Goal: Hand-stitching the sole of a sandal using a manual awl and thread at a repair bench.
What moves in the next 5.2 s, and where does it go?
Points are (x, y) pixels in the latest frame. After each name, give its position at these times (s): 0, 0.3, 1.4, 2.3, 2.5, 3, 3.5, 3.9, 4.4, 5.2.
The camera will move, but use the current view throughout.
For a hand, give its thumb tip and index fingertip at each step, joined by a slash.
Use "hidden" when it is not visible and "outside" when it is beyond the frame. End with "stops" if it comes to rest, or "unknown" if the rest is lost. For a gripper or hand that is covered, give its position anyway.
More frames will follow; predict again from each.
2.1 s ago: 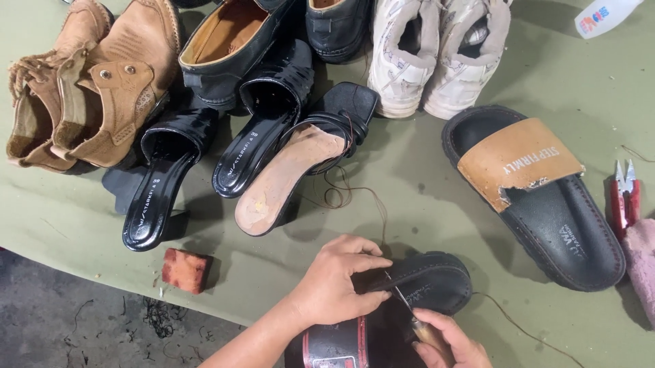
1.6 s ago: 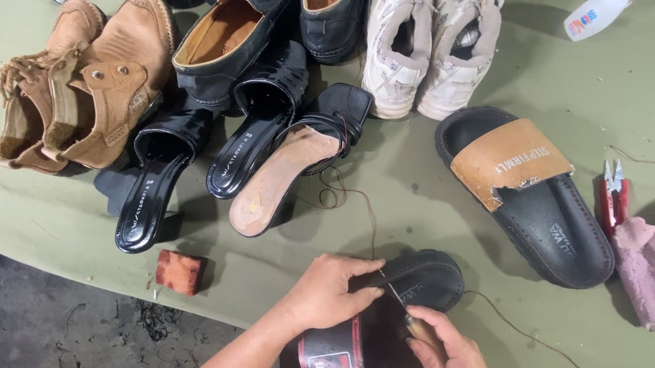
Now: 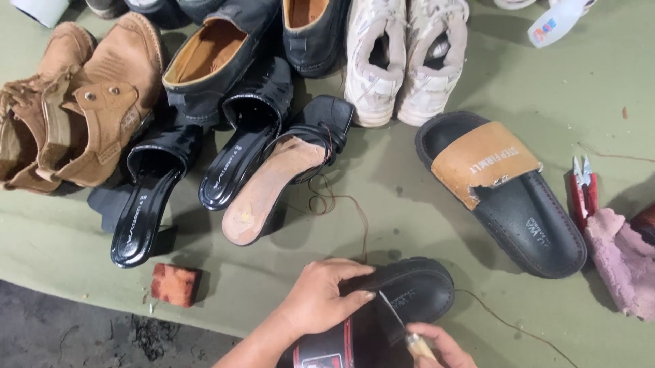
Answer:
black slide sandal with red-trimmed strap: (370, 321) (373, 317) (368, 326) (380, 333) (379, 332) (378, 329) (394, 339) (390, 336) (392, 349) (389, 354)
wooden-handled awl: hidden (424, 351) (446, 281) (426, 249) (414, 251) (408, 253) (447, 279) (420, 270) (440, 292) (534, 263)
length of brown stitching thread: (365, 256) (365, 252) (364, 252) (366, 256) (365, 256) (357, 255) (391, 290) (392, 287) (401, 302) (399, 310)
left hand: (370, 290)/(372, 267) (365, 287)/(368, 263) (366, 285)/(362, 283) (367, 285)/(368, 274) (366, 285)/(368, 275) (367, 285)/(367, 275) (383, 296)/(389, 291) (372, 289)/(391, 288) (395, 304)/(397, 296) (391, 307)/(387, 311)

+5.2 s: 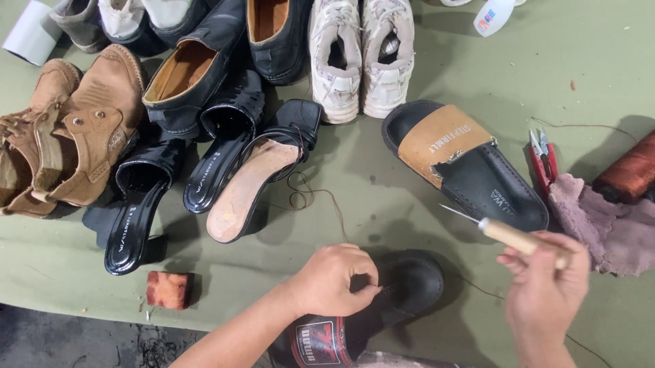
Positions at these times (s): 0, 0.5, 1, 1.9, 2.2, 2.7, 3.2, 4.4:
wooden-handled awl: (501, 232) (470, 241) stops
length of brown stitching thread: (381, 288) (381, 284) (387, 286) (388, 289) (398, 274) (392, 283) (400, 288) (361, 264)
left hand: (373, 286)/(370, 290) (375, 280)/(373, 288) (360, 274)/(382, 287) (382, 282)/(380, 289) (390, 260)/(384, 263) (221, 218)/(224, 223) (389, 264)/(370, 272) (311, 227)/(310, 239)
right hand: (546, 246)/(548, 238) (478, 257)/(487, 247) (397, 296)/(401, 297) (396, 302)/(398, 312) (413, 296)/(414, 280) (554, 332)/(577, 338) outside/(624, 308) (383, 286)/(390, 292)

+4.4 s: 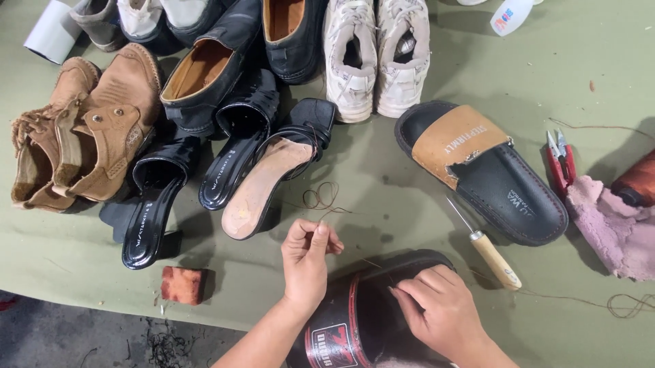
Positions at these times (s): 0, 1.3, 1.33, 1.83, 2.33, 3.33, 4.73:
wooden-handled awl: (482, 243) (482, 243) (482, 243) (482, 243) (482, 243) (433, 319) (428, 326)
length of brown stitching thread: (372, 264) (400, 267) (400, 267) (389, 261) (380, 258) (383, 255) (384, 253)
left hand: (323, 226)/(322, 238) (397, 256)/(396, 263) (396, 254)/(395, 261) (380, 251)/(382, 259) stops
right hand: (395, 286)/(402, 292) (401, 297)/(410, 305) (401, 298)/(410, 304) (418, 311)/(423, 312) unknown

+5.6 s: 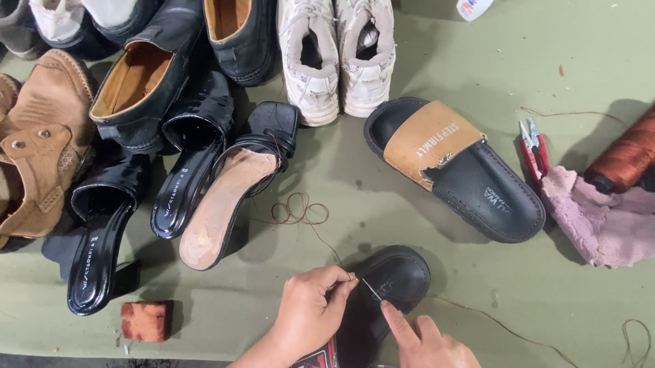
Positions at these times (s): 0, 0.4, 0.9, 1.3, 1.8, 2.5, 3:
wooden-handled awl: (395, 315) (387, 303) (382, 296) (384, 297) (384, 297) (390, 302) (392, 307)
length of brown stitching thread: (354, 277) (351, 270) (352, 271) (346, 261) (353, 251) (337, 255) (345, 266)
left hand: (350, 282)/(350, 286) (348, 280)/(349, 281) (348, 279)/(349, 283) (342, 258)/(344, 266) (351, 246)/(353, 254) (309, 242)/(310, 240) (368, 301)/(367, 237)
right hand: (425, 340)/(391, 300) (406, 335)/(379, 291) (388, 322)/(367, 278) (388, 322)/(372, 287) (389, 320)/(376, 286) (398, 321)/(386, 292) (392, 322)/(386, 287)

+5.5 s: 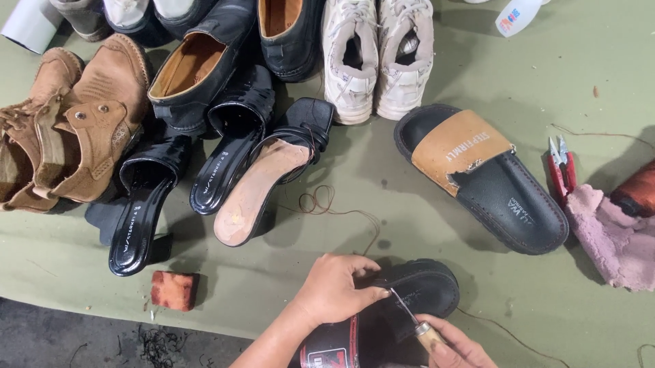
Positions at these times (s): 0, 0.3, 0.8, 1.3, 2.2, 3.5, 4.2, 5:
black slide sandal with red-trimmed strap: (375, 319) (375, 319) (377, 319) (376, 317) (378, 314) (363, 294) (364, 296) (363, 299)
wooden-handled awl: (424, 329) (426, 331) (427, 336) (433, 339) (449, 348) (413, 334) (411, 325) (464, 276)
length of brown stitching thread: (366, 251) (366, 251) (365, 252) (374, 259) (390, 272) (364, 261) (364, 263) (367, 266)
left hand: (387, 293)/(379, 271) (387, 291)/(381, 270) (387, 290)/(380, 269) (382, 291)/(386, 264) (376, 284)/(386, 273) (358, 260)/(360, 256) (353, 266)/(354, 278) (357, 262)/(358, 269)
right hand: (434, 348)/(414, 317) (445, 339)/(416, 323) (430, 357)/(421, 327) unknown

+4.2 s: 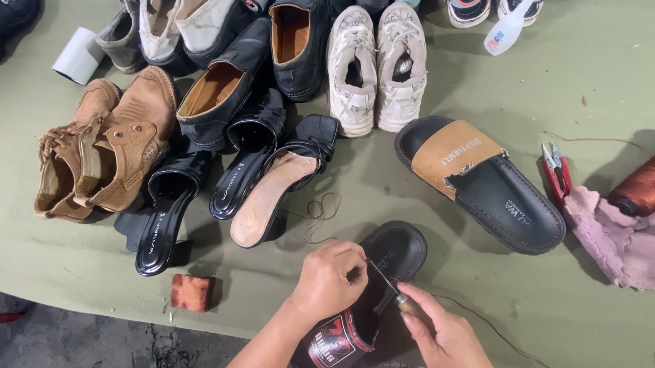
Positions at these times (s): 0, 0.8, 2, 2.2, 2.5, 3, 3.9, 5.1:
black slide sandal with red-trimmed strap: (368, 296) (366, 299) (362, 299) (364, 300) (363, 304) (362, 311) (367, 313) (372, 308)
wooden-handled awl: (403, 302) (450, 257) (423, 230) stops
length of brown stitching thread: (366, 261) (369, 263) (374, 266) (376, 264) (377, 263) (377, 272) (389, 288) (397, 305)
left hand: (356, 264)/(356, 274) (359, 259)/(360, 266) (364, 264)/(365, 266) (363, 263)/(366, 264) (366, 265)/(368, 268) (367, 267)/(364, 272) (365, 283)/(367, 272) (375, 288)/(359, 282)
right hand: (408, 317)/(399, 286) (453, 267)/(456, 240) (382, 272)/(388, 277) (384, 262)/(390, 268) (385, 262)/(388, 265) (377, 293)/(395, 281) (397, 302)/(406, 300) (407, 319)/(407, 316)

